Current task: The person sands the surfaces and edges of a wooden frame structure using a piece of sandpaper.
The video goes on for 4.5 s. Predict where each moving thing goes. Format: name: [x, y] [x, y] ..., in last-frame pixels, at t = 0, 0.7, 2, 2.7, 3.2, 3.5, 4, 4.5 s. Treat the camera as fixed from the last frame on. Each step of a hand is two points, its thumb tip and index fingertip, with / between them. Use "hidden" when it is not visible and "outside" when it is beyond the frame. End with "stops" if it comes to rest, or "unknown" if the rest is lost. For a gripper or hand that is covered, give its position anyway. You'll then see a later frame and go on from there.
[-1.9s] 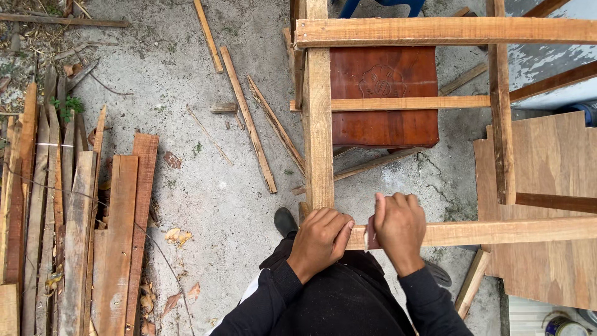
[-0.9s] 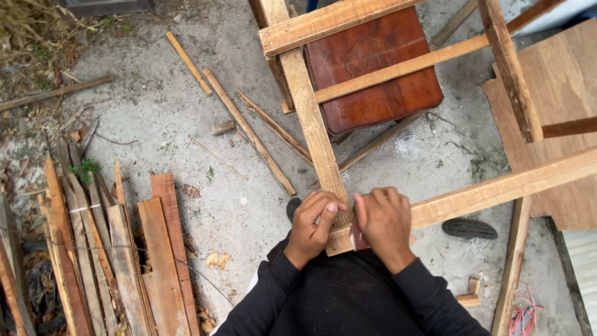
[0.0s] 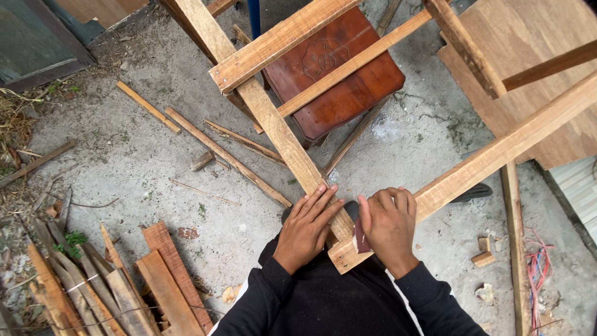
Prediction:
dark red sandpaper piece: [362, 237] [326, 250] [324, 216] [318, 198] [309, 188] [314, 194] [300, 171] [295, 166]
left hand: [329, 223]/[342, 199] [319, 213]/[339, 199] [321, 187]/[330, 180] [294, 166]/[312, 155] [292, 151]/[311, 147] [291, 145]/[302, 137] [277, 126]/[291, 124] [281, 125]/[290, 126]
right hand: [360, 201]/[368, 207] [336, 213]/[347, 220] [344, 186]/[343, 202] [347, 180]/[343, 195] [338, 162]/[336, 176] [343, 171]/[340, 186] [332, 154]/[327, 169] [322, 149]/[319, 165]

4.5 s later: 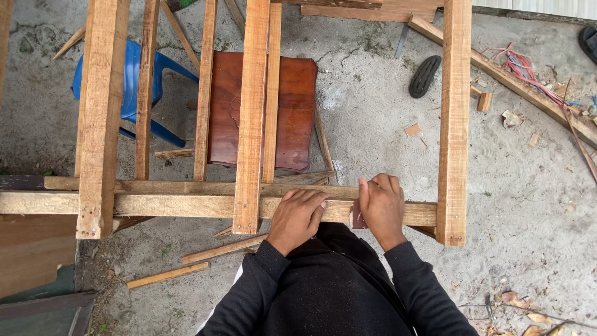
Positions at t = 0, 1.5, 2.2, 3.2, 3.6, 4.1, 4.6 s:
dark red sandpaper piece: [357, 215] [331, 216] [307, 217] [284, 205] [277, 209] [272, 207] [282, 206]
left hand: [323, 205]/[326, 196] [286, 205]/[287, 194] [259, 190]/[264, 184] [252, 189]/[264, 178] [249, 188]/[263, 179] [252, 188]/[264, 171] [248, 189]/[260, 172]
right hand: [361, 184]/[368, 194] [331, 178]/[340, 184] [304, 181]/[315, 187] [288, 172]/[295, 178] [283, 174]/[291, 181] [270, 176]/[277, 178] [273, 176]/[282, 182]

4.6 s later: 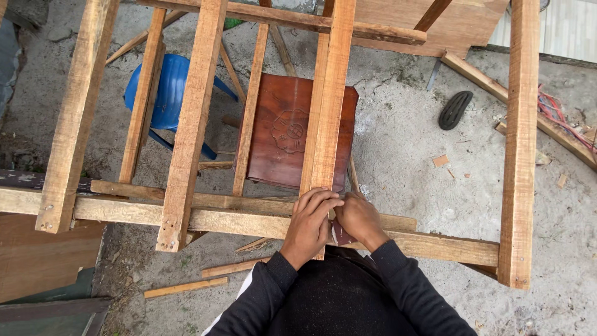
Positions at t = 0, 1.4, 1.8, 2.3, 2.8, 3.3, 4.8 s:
dark red sandpaper piece: [341, 233] [417, 245] [396, 245] [413, 250] [430, 260] [441, 260] [460, 250]
left hand: [324, 216]/[339, 201] [372, 242]/[369, 220] [397, 234]/[389, 223] [401, 229]/[388, 229] stops
right hand: [335, 203]/[340, 209] [423, 213]/[427, 227] [401, 207]/[405, 220] [414, 216]/[420, 225] [417, 235]/[432, 235] [428, 229]/[447, 236] [448, 248]/[452, 231]

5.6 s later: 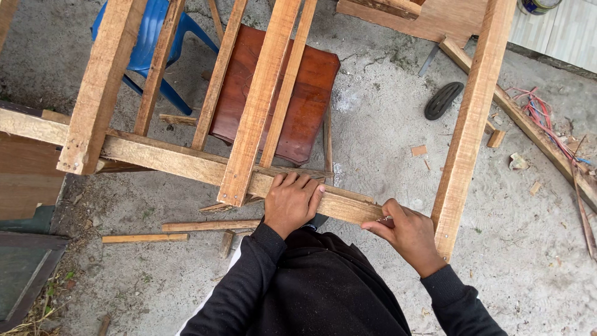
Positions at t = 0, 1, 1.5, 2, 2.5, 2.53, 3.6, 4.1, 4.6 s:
dark red sandpaper piece: [385, 222] [357, 214] [343, 211] [356, 216] [356, 213] [355, 213] [336, 212] [288, 200] [277, 197]
left hand: [322, 187]/[313, 185] [281, 166]/[283, 163] [273, 162]/[276, 162] [283, 170]/[283, 164] [283, 167]/[282, 163] [283, 169]/[283, 164] [278, 169]/[279, 164] [272, 167]/[277, 164] [261, 163]/[268, 159]
right hand: [364, 229]/[387, 219] [298, 205]/[318, 203] [325, 216]/[347, 194] [342, 236]/[351, 188] [339, 226]/[355, 177] [338, 225]/[354, 177] [316, 226]/[336, 189] [278, 214]/[300, 191] [266, 210]/[283, 183]

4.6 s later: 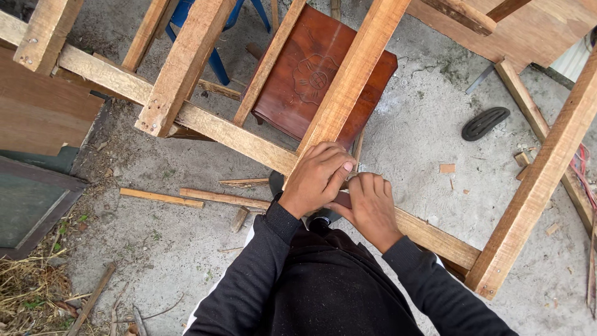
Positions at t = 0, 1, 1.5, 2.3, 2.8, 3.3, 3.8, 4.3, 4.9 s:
dark red sandpaper piece: [342, 199] [334, 191] [414, 239] [388, 211] [413, 229] [394, 202] [365, 193] [284, 139] [245, 130]
left hand: [350, 166]/[352, 162] [334, 160]/[337, 151] [336, 161]/[339, 155] [339, 163]/[341, 155] [392, 211]/[394, 189] [316, 174]/[324, 157] [284, 144]/[285, 138] [237, 120]/[244, 105] [189, 84]/[202, 73]
right hand: [328, 208]/[351, 186] [324, 205]/[347, 172] [391, 245]/[419, 226] [388, 213]/[393, 199] [418, 220]/[421, 215] [387, 199]/[401, 196] [356, 185]/[370, 189] [273, 140]/[289, 140] [248, 108]/[263, 117]

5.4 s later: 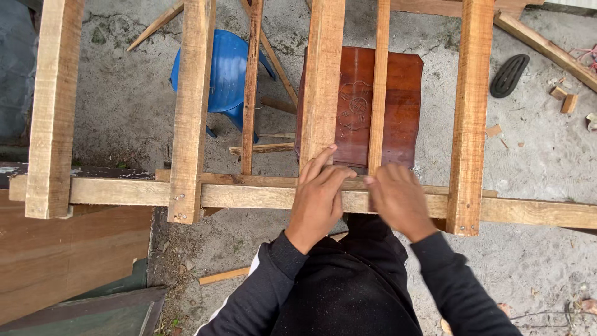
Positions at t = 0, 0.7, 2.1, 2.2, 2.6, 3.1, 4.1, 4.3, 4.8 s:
dark red sandpaper piece: hidden hidden [366, 186] [347, 186] [348, 190] [356, 189] [343, 198] [388, 188] [367, 190]
left hand: [334, 185]/[353, 173] [335, 182]/[352, 170] [325, 193]/[340, 177] [323, 194]/[338, 176] [320, 193]/[337, 174] [324, 191]/[339, 176] [336, 193]/[347, 166] stops
right hand: [367, 179]/[378, 187] [378, 175]/[396, 181] [371, 200]/[367, 181] [356, 196]/[351, 181] [354, 198]/[353, 188] [354, 197]/[353, 189] [348, 209]/[345, 188] [393, 200]/[391, 183] [369, 198]/[369, 184]

